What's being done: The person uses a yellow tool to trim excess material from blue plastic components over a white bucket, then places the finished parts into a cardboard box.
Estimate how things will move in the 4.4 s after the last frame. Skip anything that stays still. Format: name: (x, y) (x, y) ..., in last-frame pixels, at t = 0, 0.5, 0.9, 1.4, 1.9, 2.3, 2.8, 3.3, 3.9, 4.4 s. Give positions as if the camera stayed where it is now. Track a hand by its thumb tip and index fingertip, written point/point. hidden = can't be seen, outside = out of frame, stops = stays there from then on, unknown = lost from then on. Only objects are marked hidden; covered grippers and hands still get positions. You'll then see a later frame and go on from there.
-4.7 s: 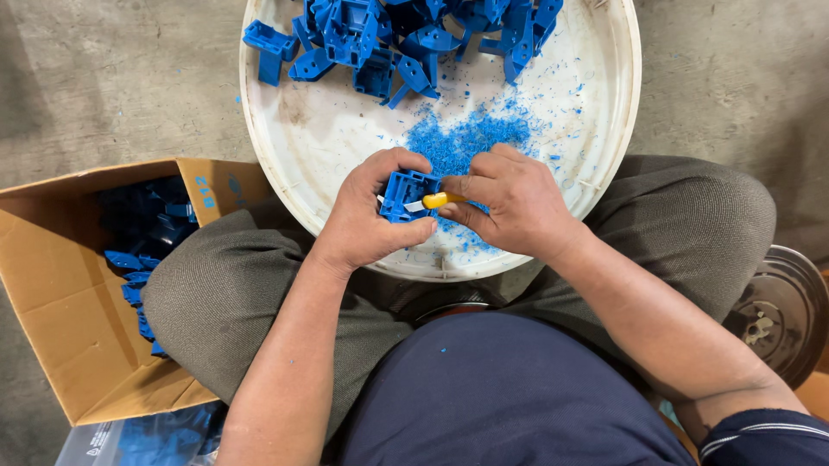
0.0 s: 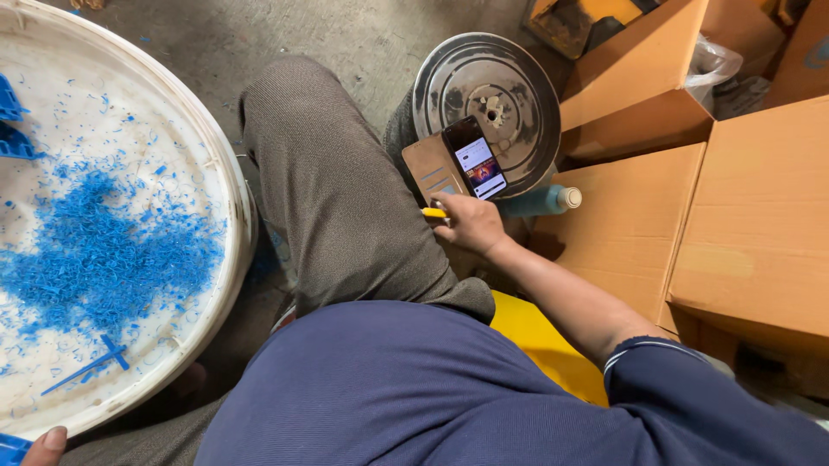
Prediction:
yellow utility knife: (435, 212) (438, 205) (525, 144) (259, 173) (52, 304) (117, 291) (133, 270) (94, 300) (118, 355) (134, 354)
blue plastic component: hidden (1, 455) (4, 441) (10, 414) outside (16, 442) (51, 409) (4, 439) (79, 395) (92, 396)
right hand: (435, 227)/(434, 197) (445, 218)/(448, 193) (510, 150)/(524, 133) (245, 201)/(231, 183) (71, 344)/(50, 337) (113, 324)/(107, 313) (120, 310)/(108, 304) (98, 324)/(97, 316) (130, 354)/(113, 346) (141, 354)/(135, 341)

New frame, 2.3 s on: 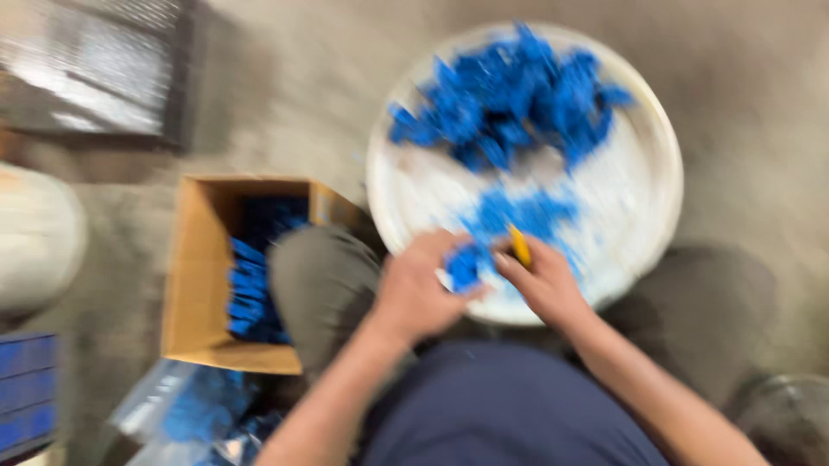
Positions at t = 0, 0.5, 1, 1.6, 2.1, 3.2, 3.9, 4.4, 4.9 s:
yellow utility knife: (519, 245) (537, 244) (528, 243) (504, 274) (503, 281) (543, 237) (518, 257) (508, 261) (512, 263)
blue plastic component: (462, 267) (463, 265) (466, 262) (482, 273) (486, 281) (491, 240) (464, 246) (471, 251) (466, 244)
left hand: (486, 288)/(467, 239) (475, 285)/(461, 237) (491, 285)/(469, 232) (494, 297)/(483, 244) (495, 303)/(492, 252) (467, 244)/(462, 218) (480, 240)/(472, 221) (485, 246)/(476, 227) (479, 238)/(468, 223)
right hand: (501, 255)/(497, 246) (509, 253)/(501, 243) (524, 255)/(507, 247) (511, 281)/(507, 268) (511, 286)/(507, 275) (521, 257)/(520, 231) (522, 262)/(513, 256) (511, 262)/(508, 263) (513, 273)/(506, 259)

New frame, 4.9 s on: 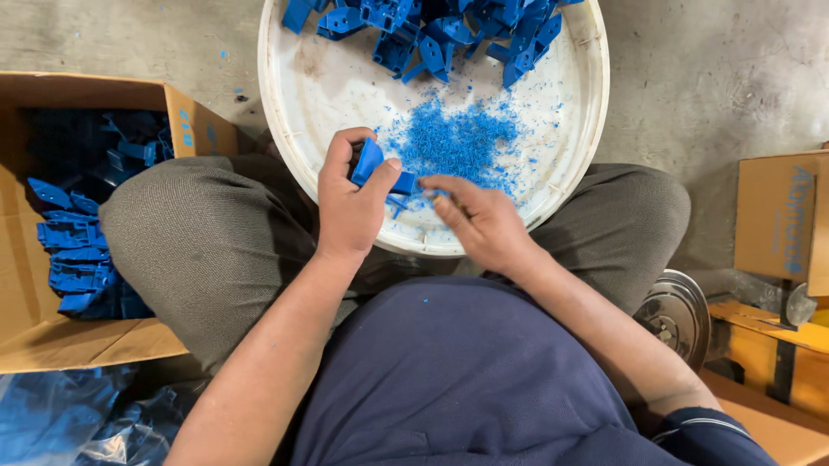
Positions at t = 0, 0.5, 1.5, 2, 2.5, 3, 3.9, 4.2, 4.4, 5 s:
yellow utility knife: (433, 193) (452, 193) (447, 200) (439, 183) (439, 154) (461, 205) (450, 206) (456, 203) (468, 191) (448, 200)
blue plastic component: (377, 170) (401, 195) (408, 202) (392, 177) (390, 172) (410, 213) (410, 212) (417, 208) (404, 205) hidden
left hand: (395, 161)/(380, 140) (385, 153)/(394, 164) (392, 156)/(394, 171) (381, 139)/(390, 159) (395, 134)/(400, 144) (410, 182)/(412, 182) (418, 174)/(418, 179) (420, 171)/(421, 173) (394, 155)/(401, 158) (7, 170)/outside
right hand: (434, 206)/(425, 188) (420, 215)/(442, 188) (415, 214)/(451, 205) (408, 196)/(440, 189) (421, 175)/(417, 171) (433, 232)/(451, 208) (422, 214)/(454, 213) (430, 214)/(458, 212) (458, 199)/(457, 185) (458, 212)/(441, 192)

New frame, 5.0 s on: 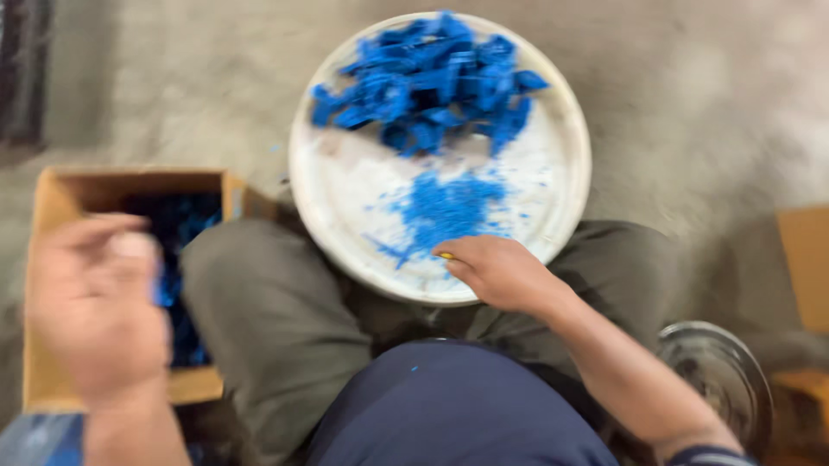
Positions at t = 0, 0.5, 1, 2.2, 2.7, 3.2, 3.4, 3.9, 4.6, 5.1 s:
yellow utility knife: (447, 256) (468, 213) (471, 200) (458, 189) (455, 198) (452, 202) (451, 207) (447, 217) (462, 187) (456, 194)
blue plastic component: (426, 135) (425, 146) (424, 153) (422, 192) (432, 204) (430, 207) (431, 209) (430, 205) (430, 188) (433, 189)
left hand: (151, 238)/(133, 225) (435, 160)/(405, 160) (419, 170)/(402, 167) (413, 168)/(425, 176) (427, 180)/(428, 178) (426, 184)/(427, 181) (427, 185)/(428, 182) (427, 183)/(427, 182) (413, 165)/(423, 190) (414, 170)/(422, 187)
right hand: (455, 266)/(442, 251) (464, 226)/(462, 210) (465, 221)/(468, 204) (442, 204)/(446, 184) (424, 242)/(448, 197) (423, 243)/(450, 205) (420, 244)/(453, 210) (421, 238)/(460, 226) (437, 209)/(454, 193) (424, 218)/(454, 200)

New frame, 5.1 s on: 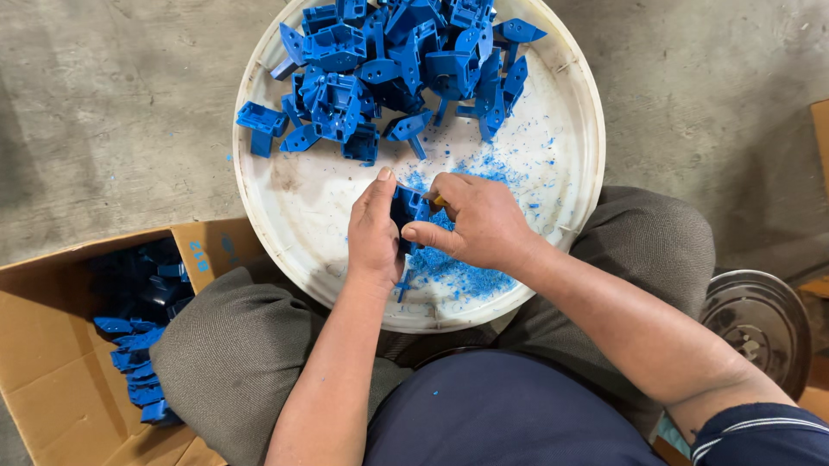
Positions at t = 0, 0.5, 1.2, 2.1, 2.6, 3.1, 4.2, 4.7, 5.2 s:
yellow utility knife: (439, 201) (437, 207) (440, 203) (436, 221) (438, 202) (438, 217) (442, 211) (447, 197) (436, 206)
blue plastic component: (408, 211) (410, 213) (415, 216) (413, 210) (412, 207) (415, 203) (409, 194) (410, 208) (415, 220)
left hand: (382, 174)/(397, 194) (386, 176)/(402, 194) (392, 174)/(408, 196) (386, 174)/(395, 209) (388, 178)/(398, 205) (389, 176)/(397, 207) (412, 201)/(398, 194) (395, 176)/(402, 193) (400, 175)/(404, 206)
right hand: (405, 241)/(439, 205) (404, 239)/(441, 209) (408, 239)/(442, 204) (415, 234)/(450, 234) (411, 234)/(441, 202) (412, 233)/(448, 225) (411, 230)/(451, 222) (414, 234)/(444, 201) (412, 271)/(441, 209)

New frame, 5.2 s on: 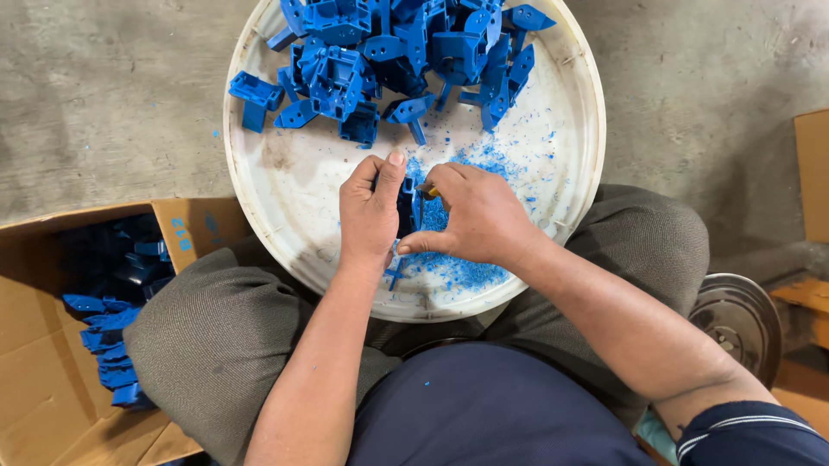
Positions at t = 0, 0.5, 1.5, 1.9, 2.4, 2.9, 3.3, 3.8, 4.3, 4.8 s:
yellow utility knife: (431, 192) (432, 201) (430, 205) (433, 208) (434, 222) (436, 204) (461, 159) (482, 119) (474, 159) (464, 169)
blue plastic component: (409, 205) (412, 203) (410, 197) (411, 198) (400, 194) (400, 191) (404, 157) (413, 132) (430, 164) (404, 160)
left hand: (396, 157)/(398, 190) (401, 156)/(400, 190) (399, 149)/(399, 186) (397, 147)/(399, 185) (366, 145)/(379, 174) (360, 159)/(373, 162) (359, 121)/(370, 130) (446, 138)/(423, 138) (462, 170)/(431, 162) (437, 150)/(407, 149)
right hand: (404, 257)/(436, 195) (400, 258)/(437, 201) (397, 247)/(434, 206) (397, 249)/(438, 208) (401, 239)/(446, 230) (403, 226)/(440, 213) (401, 179)/(434, 186) (453, 130)/(467, 117) (460, 170)/(464, 174) (450, 180)/(460, 183)

